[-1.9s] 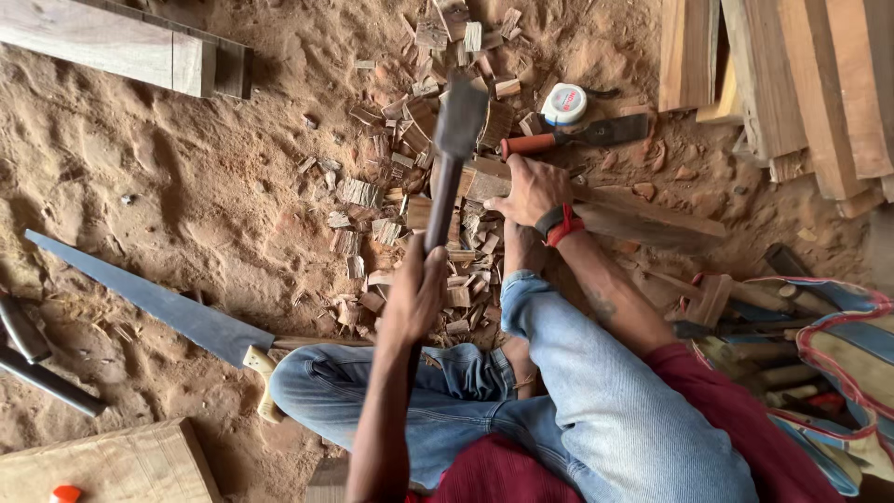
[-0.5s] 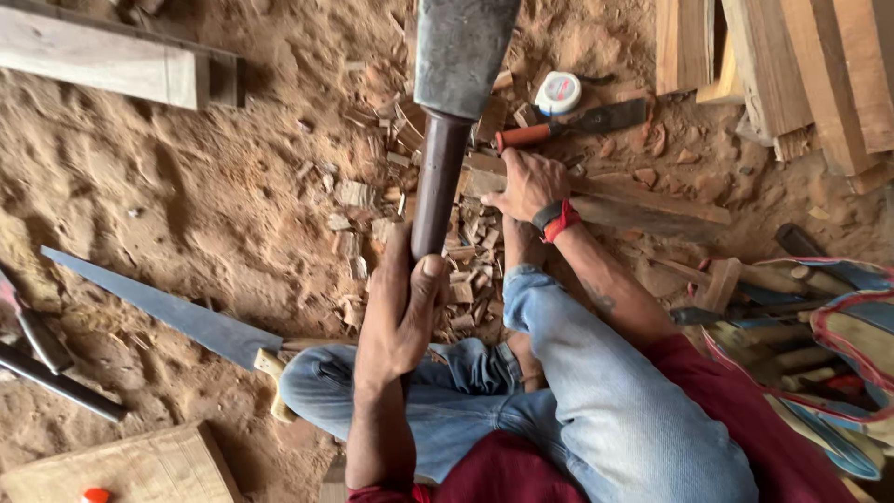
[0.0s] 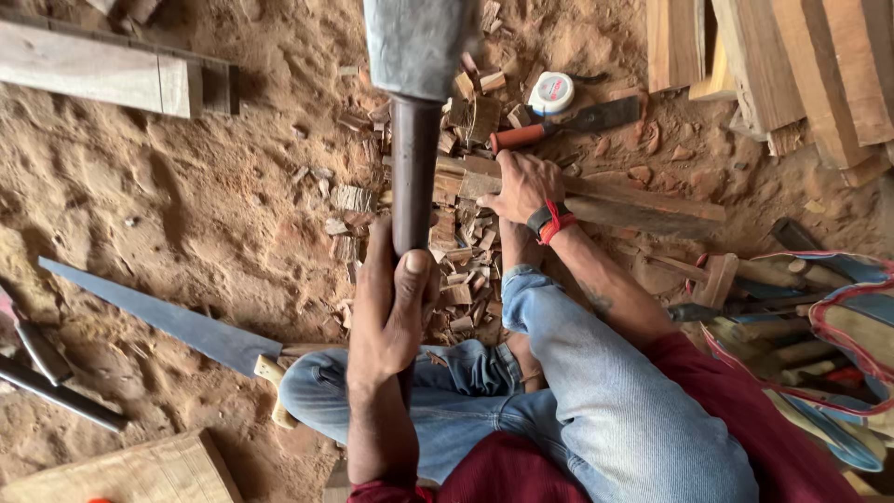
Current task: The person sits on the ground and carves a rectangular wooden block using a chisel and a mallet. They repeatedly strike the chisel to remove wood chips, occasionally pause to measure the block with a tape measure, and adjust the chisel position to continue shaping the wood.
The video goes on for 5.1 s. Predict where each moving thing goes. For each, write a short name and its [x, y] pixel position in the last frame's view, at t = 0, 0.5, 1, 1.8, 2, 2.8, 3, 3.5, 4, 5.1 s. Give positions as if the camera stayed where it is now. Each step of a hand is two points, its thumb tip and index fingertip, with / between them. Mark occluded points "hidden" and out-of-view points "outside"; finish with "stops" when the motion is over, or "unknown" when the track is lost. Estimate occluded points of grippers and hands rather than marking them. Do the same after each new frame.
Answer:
adze with dark metal handle: [412, 210] [408, 206] [391, 202] [418, 223] [420, 217] [413, 215] [429, 238] [417, 225] [415, 220] [402, 231]
left hand: [412, 263]/[422, 237] [405, 258]/[412, 230] [395, 247]/[409, 227] [418, 250]/[427, 245] [424, 234]/[435, 226] [410, 256]/[418, 242] [432, 244]/[441, 247] [418, 244]/[431, 232] [415, 254]/[425, 236] [403, 269]/[414, 256]

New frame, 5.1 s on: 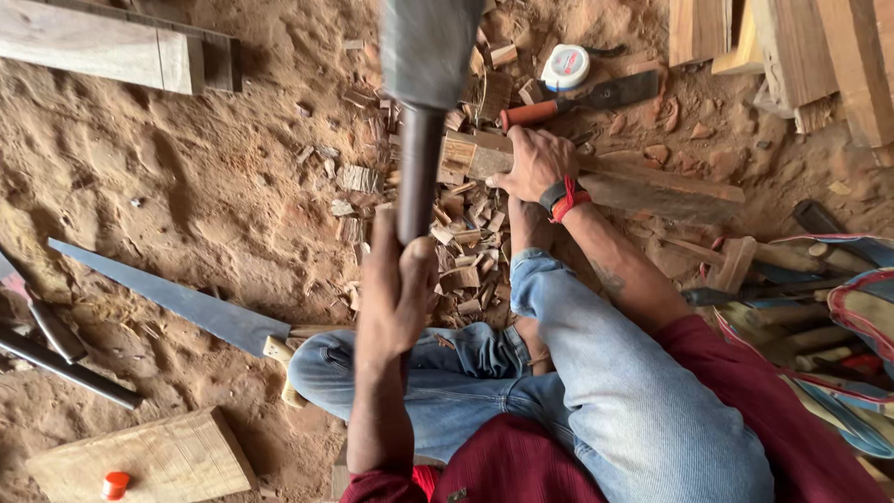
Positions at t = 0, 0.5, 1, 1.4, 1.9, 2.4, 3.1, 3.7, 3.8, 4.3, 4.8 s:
adze with dark metal handle: [415, 207] [402, 219] [405, 199] [431, 236] [441, 216] [429, 214] [437, 219] [430, 227] [411, 215] [422, 224] [436, 217]
left hand: [416, 246]/[427, 234] [404, 263]/[412, 250] [408, 240]/[416, 234] [437, 240]/[439, 237] [443, 222]/[453, 224] [433, 234]/[439, 226] [443, 230]/[450, 228] [434, 234]/[431, 221] [416, 239]/[420, 233] [428, 234]/[429, 228] [435, 234]/[442, 234]
right hand: [495, 178]/[516, 141] [495, 178]/[517, 138] [494, 179]/[516, 140] [487, 174]/[509, 133] [489, 180]/[517, 147] [490, 179]/[514, 138] [491, 179]/[511, 140] [486, 181]/[501, 124] [488, 172]/[511, 135] [484, 158]/[508, 120] [490, 175]/[513, 138]

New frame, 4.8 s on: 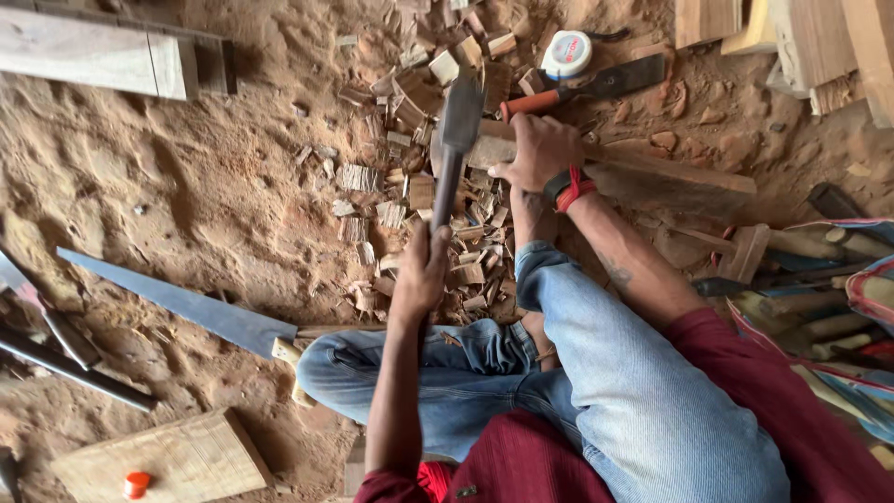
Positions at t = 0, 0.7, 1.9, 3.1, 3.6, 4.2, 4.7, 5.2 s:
adze with dark metal handle: [441, 214] [367, 292] [384, 274] [381, 316] stops
long rectangular wooden block: [601, 170] [585, 187] [585, 144] [564, 179] stops
white and blue tape measure: [566, 54] [566, 54] [566, 54] [566, 54] [555, 57] [562, 38] [502, 129] [518, 139]
left hand: [440, 232]/[448, 231] [381, 315]/[367, 309] [405, 289]/[389, 288] [442, 235]/[439, 257] [429, 203]/[419, 199] [437, 208]/[428, 224] [443, 209]/[432, 204] [441, 208]/[427, 199]
right hand: [495, 168]/[517, 129] [500, 162]/[492, 115] [539, 150]/[479, 120] [515, 194]/[477, 144] [549, 84]/[537, 54] [560, 17]/[552, 19] [498, 113]/[507, 132] [525, 103]/[502, 119]

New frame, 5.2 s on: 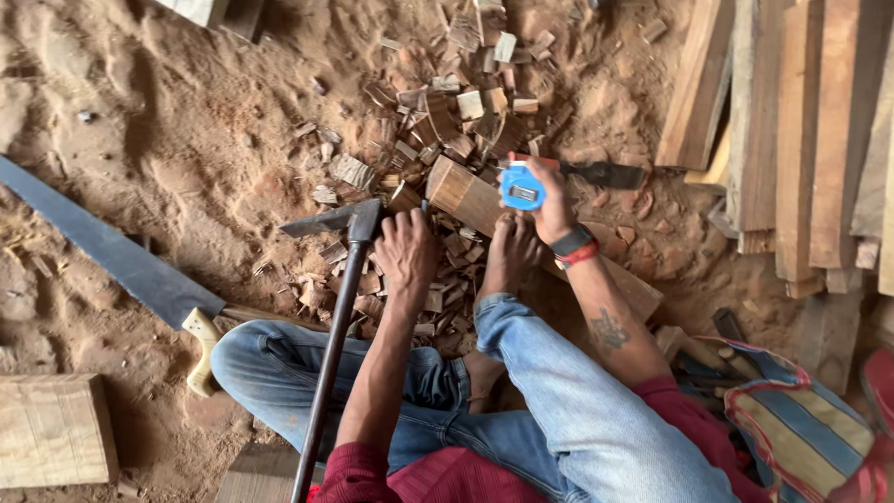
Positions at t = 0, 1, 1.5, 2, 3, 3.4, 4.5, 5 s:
white and blue tape measure: [521, 189] [484, 161] [487, 157] [487, 160] [488, 161] [489, 159] [560, 201] [578, 210]
blue pen: [425, 208] [419, 211] [417, 209] [425, 209] [438, 212] [437, 212] [433, 220] [439, 221]
left hand: [424, 225]/[413, 212] [433, 212]/[441, 217] [434, 212]/[437, 218] [437, 191]/[436, 193] [454, 190]/[451, 183] [453, 188]/[451, 182] [450, 195]/[447, 186] [456, 196]/[451, 188]
right hand: [537, 161]/[509, 166] [475, 167]/[475, 159] [477, 154]/[476, 144] [478, 150]/[476, 144] [481, 152]/[480, 142] [480, 155]/[478, 142] [544, 199]/[557, 193] [486, 224]/[503, 193]

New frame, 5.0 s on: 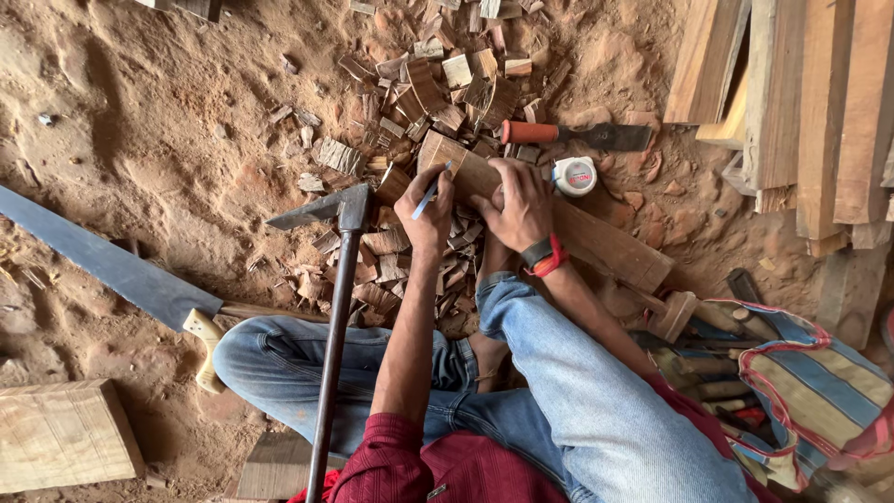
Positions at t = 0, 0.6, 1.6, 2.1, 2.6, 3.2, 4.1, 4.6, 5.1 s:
long rectangular wooden block: [550, 212] [551, 215] [555, 207] [572, 204] [576, 218] [573, 210] [574, 214] [576, 207] [568, 194]
blue pen: [427, 197] [423, 198] [411, 168] stops
hand saw with cream handle: [109, 265] [109, 265] [95, 246] [42, 284] [425, 201] [448, 190] [451, 172] [442, 190] [420, 270]
left hand: [445, 168]/[439, 160] [443, 167]/[441, 157] [221, 314]/[165, 304] [120, 340]/[66, 346] [421, 250]/[406, 223] [452, 192]/[445, 164] [453, 182]/[442, 147] [443, 219]/[426, 186] [410, 318]/[399, 291]
right hand: [480, 195]/[496, 161] [482, 196]/[495, 161] [484, 165]/[489, 123] [479, 161]/[482, 119] [478, 164]/[479, 119] [491, 167]/[460, 143] [487, 166]/[459, 145] [487, 170]/[462, 143] [488, 148]/[487, 135]

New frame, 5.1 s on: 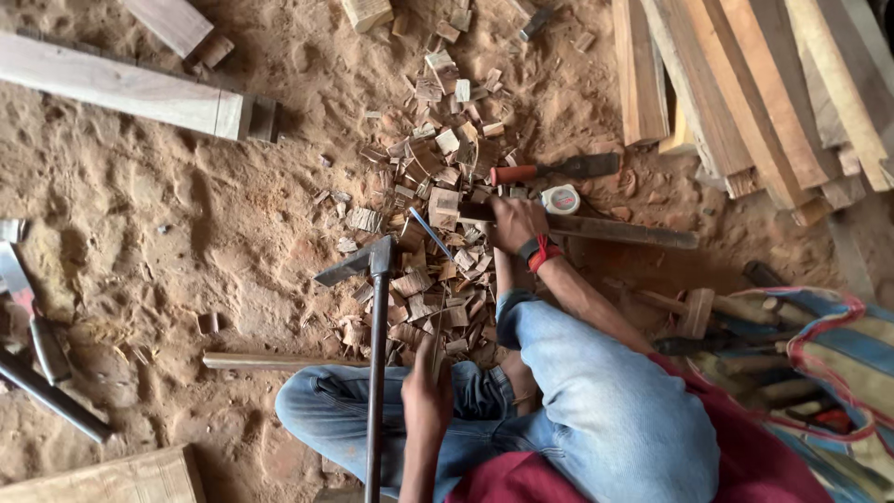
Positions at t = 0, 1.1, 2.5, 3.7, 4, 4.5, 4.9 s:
hand saw with cream handle: [443, 300] [443, 301] [447, 255] [450, 231] [450, 235] [452, 224] [459, 189]
left hand: [446, 356]/[432, 331] [448, 355]/[430, 327] [451, 301]/[435, 270] [452, 273]/[437, 244] [453, 288]/[437, 257] [454, 272]/[441, 238] [462, 226]/[448, 201]

